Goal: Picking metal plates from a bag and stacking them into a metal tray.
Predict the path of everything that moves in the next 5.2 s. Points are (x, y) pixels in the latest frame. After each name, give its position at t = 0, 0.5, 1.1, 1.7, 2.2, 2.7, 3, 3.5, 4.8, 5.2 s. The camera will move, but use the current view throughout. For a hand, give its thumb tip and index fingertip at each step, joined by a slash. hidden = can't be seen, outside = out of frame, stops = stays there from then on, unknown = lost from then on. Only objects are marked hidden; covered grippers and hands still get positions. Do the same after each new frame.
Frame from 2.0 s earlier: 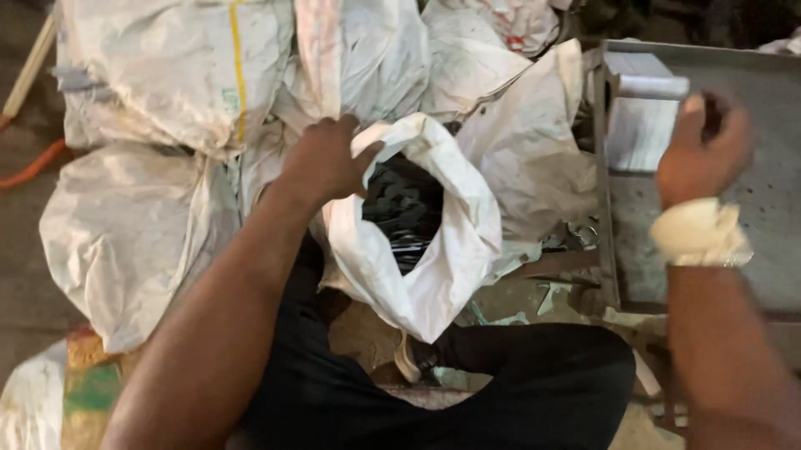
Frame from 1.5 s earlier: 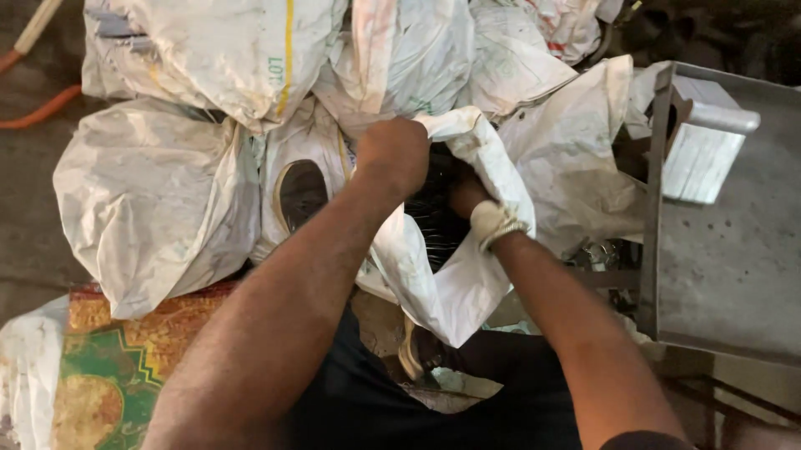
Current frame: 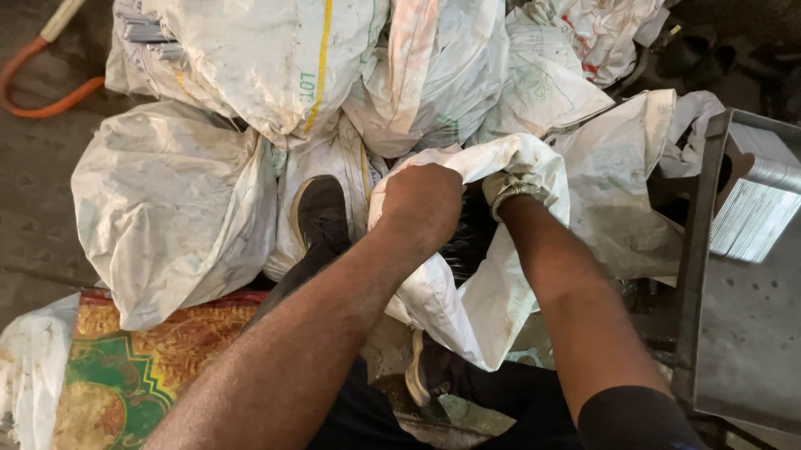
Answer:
open white woven sack of plates: (476, 246) (479, 246) (488, 257) (531, 271) stops
small bunch of metal plates: hidden hidden (488, 218) (575, 387) (506, 321) (530, 345) (524, 357) (528, 345) (773, 230) (779, 221)
left hand: (447, 200)/(444, 200) (449, 201)/(445, 202) (471, 178)/(453, 174) (615, 285)/(583, 257) (524, 263)/(514, 231) (572, 278)/(569, 265) (564, 279)/(562, 261) (548, 268)/(547, 262) (587, 318)/(582, 310) (585, 314)/(580, 306)
right hand: (496, 207)/(499, 185) (477, 193)/(476, 174) (506, 230)/(496, 207) outside (572, 411)/(591, 349) (521, 386)/(533, 338) (521, 395)/(534, 346) (517, 389)/(548, 344) outside outside/(792, 184)

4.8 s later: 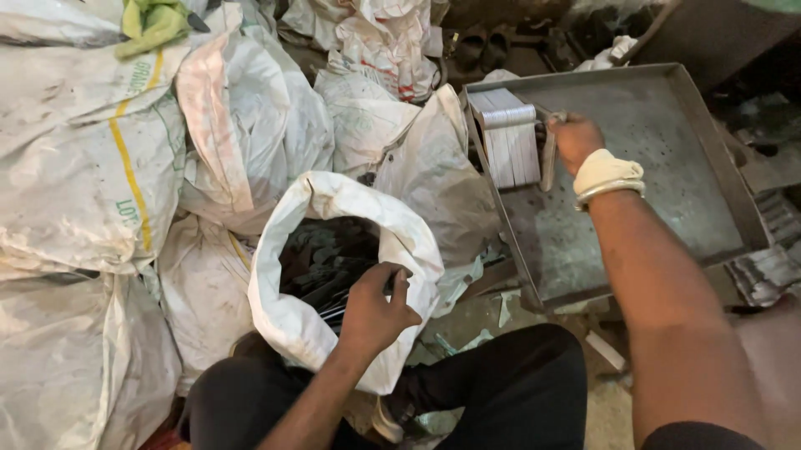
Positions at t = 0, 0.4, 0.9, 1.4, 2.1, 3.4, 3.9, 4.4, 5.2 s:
small bunch of metal plates: (548, 148) (544, 139) (544, 130) (542, 123) hidden hidden hidden hidden hidden
left hand: (407, 280)/(406, 275) (402, 277)/(399, 273) (407, 278)/(405, 273) (407, 276)/(404, 272) (399, 277)/(394, 270) (365, 265)/(360, 249) (329, 237)/(328, 216) (335, 243)/(334, 231) (352, 345)/(352, 315)
right hand: (552, 119)/(550, 116) (547, 107)/(536, 111) (549, 112)/(545, 120) (548, 117)/(544, 126) (497, 247)/(507, 236) (390, 427)/(377, 405) outside (387, 440)/(384, 444) (404, 347)/(404, 341)

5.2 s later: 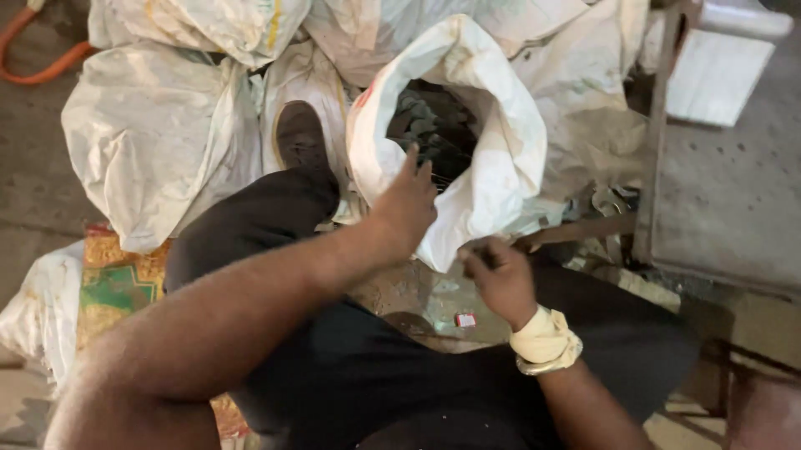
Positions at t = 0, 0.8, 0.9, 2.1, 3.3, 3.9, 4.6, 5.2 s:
open white woven sack of plates: (446, 138) (441, 147) (443, 127) (439, 147) (484, 153) (439, 180) (443, 181) (456, 161)
thin bunch of metal plates: hidden hidden (422, 185) (474, 174) (744, 170) (732, 96) (730, 97) hidden
left hand: (412, 235)/(422, 209) (378, 260)/(373, 243) (375, 260)/(371, 244) (459, 200)/(472, 173) (551, 264)/(559, 204) (479, 347)/(489, 327) (490, 349)/(496, 318) (466, 112)/(457, 99)
right hand: (460, 259)/(461, 254) (455, 220)/(449, 219) (450, 200)/(443, 200) (481, 199)/(481, 198) (769, 158)/(778, 138) (762, 62)/(752, 62) (764, 78)/(748, 86) (582, 194)/(580, 184)

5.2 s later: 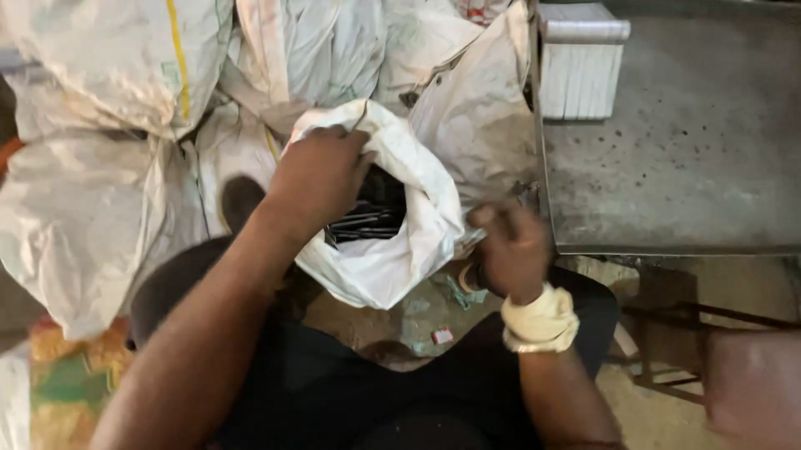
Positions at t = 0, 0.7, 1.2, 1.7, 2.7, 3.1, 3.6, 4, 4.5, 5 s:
open white woven sack of plates: (376, 206) (366, 222) (339, 208) (340, 206) (395, 212) (382, 180) (420, 182) (398, 202) (382, 194) (380, 194)
left hand: (368, 165)/(360, 153) (370, 179)/(367, 160) (392, 185)/(395, 172) (413, 201)/(415, 191) (374, 146)/(355, 140) (409, 126)/(407, 122) (417, 124)/(423, 127) (366, 149)/(361, 149) (364, 142)/(356, 141) (365, 145)/(357, 144)
right hand: (487, 217)/(486, 207) (374, 296)/(373, 279) (334, 328)/(336, 312) (339, 327)/(342, 310) (419, 296)/(414, 288) unknown

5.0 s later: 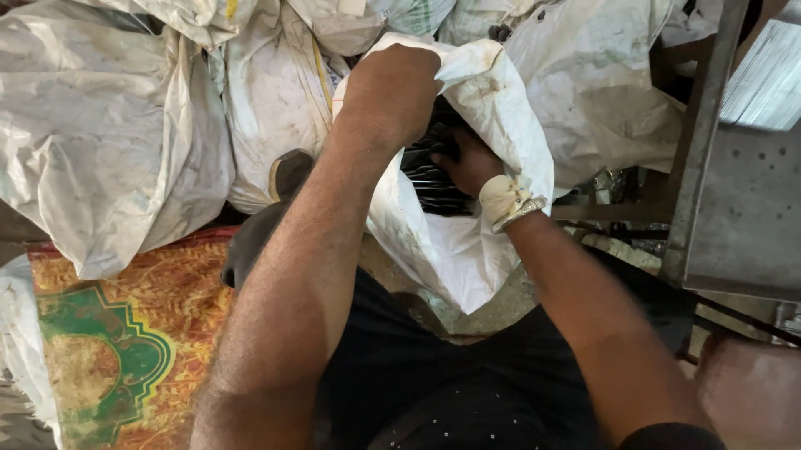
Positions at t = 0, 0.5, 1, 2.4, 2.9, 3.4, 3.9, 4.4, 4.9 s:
open white woven sack of plates: (451, 169) (456, 174) (458, 172) (483, 170) stops
thick bunch of metal plates: hidden (431, 170) (430, 158) (455, 196) (450, 205) (462, 226) (776, 278) (751, 196) (764, 205)
left hand: (438, 87)/(426, 82) (437, 93)/(427, 87) (439, 90)/(427, 86) (485, 210)/(502, 156) (498, 203)/(497, 169) (503, 251)/(494, 181) (767, 272)/(739, 199) outside outside
right hand: (434, 157)/(443, 128) (431, 169)/(440, 145) (423, 164)/(431, 147) (518, 195)/(504, 171) (511, 210)/(507, 191) (500, 239)/(496, 220) outside outside/(793, 211) outside

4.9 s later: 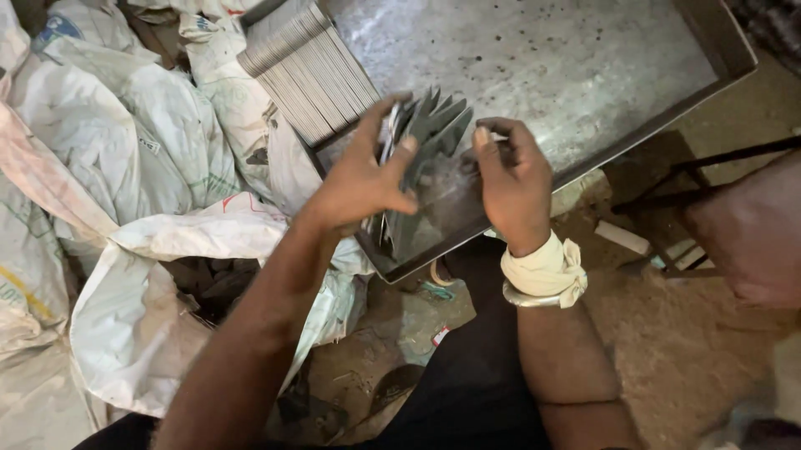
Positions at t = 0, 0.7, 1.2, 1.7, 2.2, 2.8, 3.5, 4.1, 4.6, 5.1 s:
open white woven sack of plates: (200, 302) (200, 302) (200, 302) (200, 302) (200, 302) (200, 302) (200, 302) (200, 302) (200, 302) (239, 305)
thick bunch of metal plates: (419, 160) (414, 166) (415, 165) (419, 171) (417, 171) (416, 175) (413, 182) (456, 175) (488, 158) (460, 164)
left hand: (419, 144)/(410, 96) (373, 133)/(423, 125) (372, 139)/(422, 126) (410, 159)/(435, 137) (405, 157)/(424, 129) (394, 164)/(417, 129) (418, 186)/(427, 153) (474, 194)/(478, 139) (489, 181)/(484, 118) (148, 256)/(138, 251)
right hand: (480, 133)/(481, 127) (385, 212)/(408, 189) (390, 192)/(413, 188) (416, 183)/(451, 144) (422, 191)/(431, 147) (422, 197)/(437, 142) (416, 194)/(440, 148) (425, 201)/(438, 175) (444, 178)/(471, 171) (461, 147)/(486, 146)

